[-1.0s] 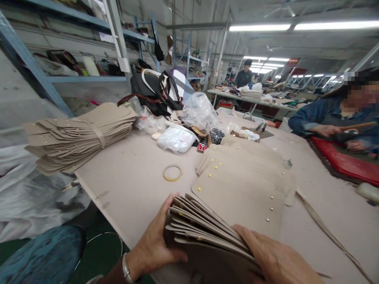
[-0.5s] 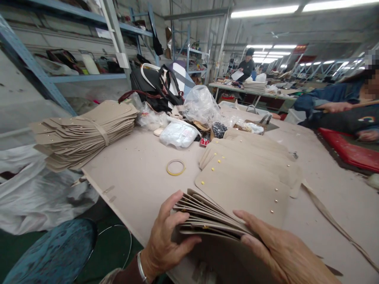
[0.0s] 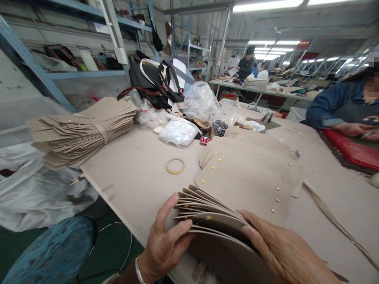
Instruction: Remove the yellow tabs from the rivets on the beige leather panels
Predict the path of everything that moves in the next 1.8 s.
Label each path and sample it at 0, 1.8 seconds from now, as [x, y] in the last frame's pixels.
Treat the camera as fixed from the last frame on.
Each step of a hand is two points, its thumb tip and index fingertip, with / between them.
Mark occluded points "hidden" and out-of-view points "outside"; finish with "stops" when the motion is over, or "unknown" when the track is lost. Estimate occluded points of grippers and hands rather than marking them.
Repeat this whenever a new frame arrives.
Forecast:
stack of beige leather panels: [218, 229] [241, 236]
right hand: [246, 229]/[235, 217] outside/[329, 262]

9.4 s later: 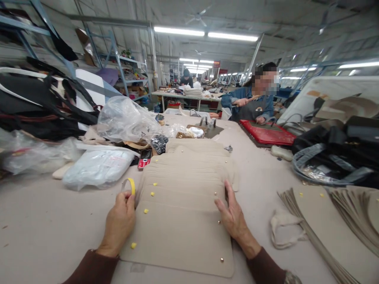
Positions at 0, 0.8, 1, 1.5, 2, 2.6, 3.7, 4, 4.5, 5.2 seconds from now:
thin yellow tape roll: [129, 190] outside outside outside [191, 274] [195, 262] [170, 239] [169, 239] [168, 237] [119, 193]
left hand: [131, 195]/[130, 196] outside outside outside outside outside [181, 255]/[185, 261] [179, 256]/[185, 258] [178, 256]/[184, 260] [123, 190]/[126, 188]
right hand: [218, 197]/[227, 181] [213, 281]/[198, 263] outside/[211, 273] outside outside [221, 276]/outside [224, 264]/[225, 275] [224, 261]/[222, 256] [222, 263]/[221, 270] [188, 183]/[185, 176]

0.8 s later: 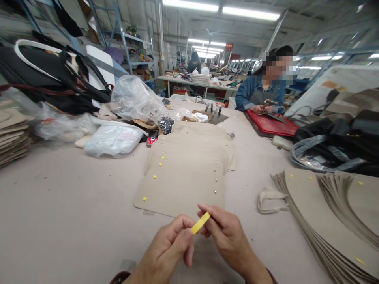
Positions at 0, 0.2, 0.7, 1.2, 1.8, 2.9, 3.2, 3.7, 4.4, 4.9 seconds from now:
thin yellow tape roll: [200, 224] [207, 229] [197, 219] [189, 215] [193, 209] [174, 197] [173, 197] [172, 196] [132, 160] [136, 156]
left hand: [193, 229]/[197, 238] [206, 234]/[208, 242] [207, 236]/[209, 241] [200, 230]/[207, 235] [206, 223]/[211, 233] [182, 208]/[185, 212] [180, 209]/[185, 211] [180, 209]/[184, 212] [136, 158]/[138, 157] [146, 155]/[147, 155]
right hand: [206, 218]/[195, 207] [217, 225]/[205, 213] [218, 233]/[210, 228] [215, 229]/[209, 232] [212, 219]/[216, 227] [216, 216]/[216, 224] [215, 215]/[215, 213] [214, 215]/[212, 220] [191, 158]/[188, 152] [175, 141]/[180, 133]

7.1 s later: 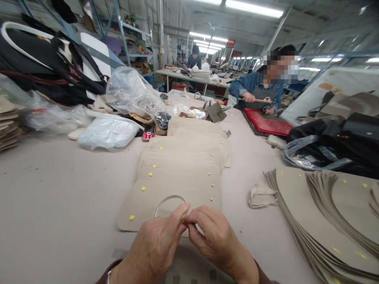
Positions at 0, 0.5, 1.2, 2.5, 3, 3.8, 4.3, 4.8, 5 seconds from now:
thin yellow tape roll: [170, 211] [186, 206] [189, 196] [189, 202] [187, 200] stops
beige riveted leather panel: [173, 210] [173, 210] [173, 210] [173, 210] [173, 210] [173, 210] [173, 210] [162, 216] [158, 221]
left hand: [182, 227]/[188, 206] [197, 217]/[200, 224] [200, 203]/[202, 206] [204, 214]/[211, 219] [198, 211]/[198, 216] [199, 215]/[199, 218] [197, 213]/[198, 217] [196, 210]/[199, 214] [195, 207]/[203, 202]
right hand: [192, 224]/[184, 228] [210, 218]/[204, 221] [207, 203]/[207, 199] [213, 209]/[210, 210] [223, 197]/[222, 194] [212, 197]/[211, 192] [213, 201]/[213, 206] [209, 210]/[211, 217] [209, 218]/[209, 221]

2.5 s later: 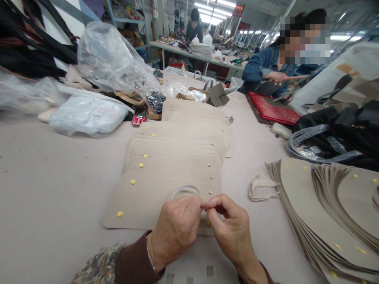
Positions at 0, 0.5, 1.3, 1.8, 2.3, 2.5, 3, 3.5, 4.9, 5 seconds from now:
thin yellow tape roll: [185, 198] [184, 193] [184, 192] [184, 193] [182, 191] [184, 195] [186, 202] [193, 200] [177, 191] [183, 193]
beige riveted leather panel: [165, 204] [165, 204] [165, 204] [165, 204] [156, 212] [151, 218] [145, 227] stops
beige riveted leather panel: [175, 173] [175, 173] [175, 173] [175, 173] [175, 173] [175, 173] [175, 173] [175, 173] [175, 173] [171, 189]
left hand: [204, 214]/[210, 219] [195, 206]/[196, 211] [196, 209]/[196, 212] [194, 207]/[196, 211] [193, 205]/[196, 210] [193, 205]/[202, 200] [197, 219]/[205, 202] [203, 218]/[206, 228] [192, 200]/[193, 206] [195, 203]/[197, 208]
right hand: [213, 206]/[209, 207] [225, 192]/[222, 187] [212, 190]/[210, 184] [213, 195]/[212, 199] [208, 204]/[209, 211] [208, 213]/[208, 217] [208, 218]/[200, 220] [212, 204]/[212, 211] [213, 205]/[210, 210] [212, 211]/[210, 218]

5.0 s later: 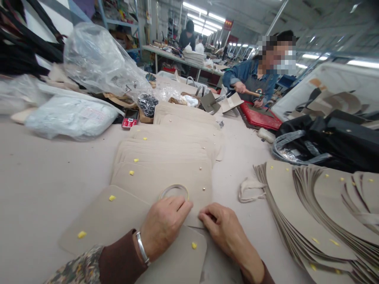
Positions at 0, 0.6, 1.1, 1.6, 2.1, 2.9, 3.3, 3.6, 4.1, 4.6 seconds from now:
thin yellow tape roll: [174, 198] [181, 207] [185, 201] [175, 194] [169, 200] [180, 204] [178, 203] [182, 196] [174, 184] [175, 185]
left hand: [186, 208]/[188, 213] [192, 224]/[199, 212] [195, 214]/[197, 223] [185, 213]/[186, 215] [178, 214]/[180, 218] [191, 215]/[199, 195] [191, 213]/[190, 221] [194, 204]/[194, 213] [187, 198]/[187, 202] [186, 200]/[186, 203]
right hand: [203, 215]/[201, 222] [203, 221]/[193, 224] [203, 204]/[205, 211] [204, 197]/[204, 203] [208, 202]/[206, 206] [202, 212]/[196, 208] [201, 213]/[194, 218] [200, 204]/[199, 211] [202, 189]/[203, 195] [203, 191]/[204, 190]

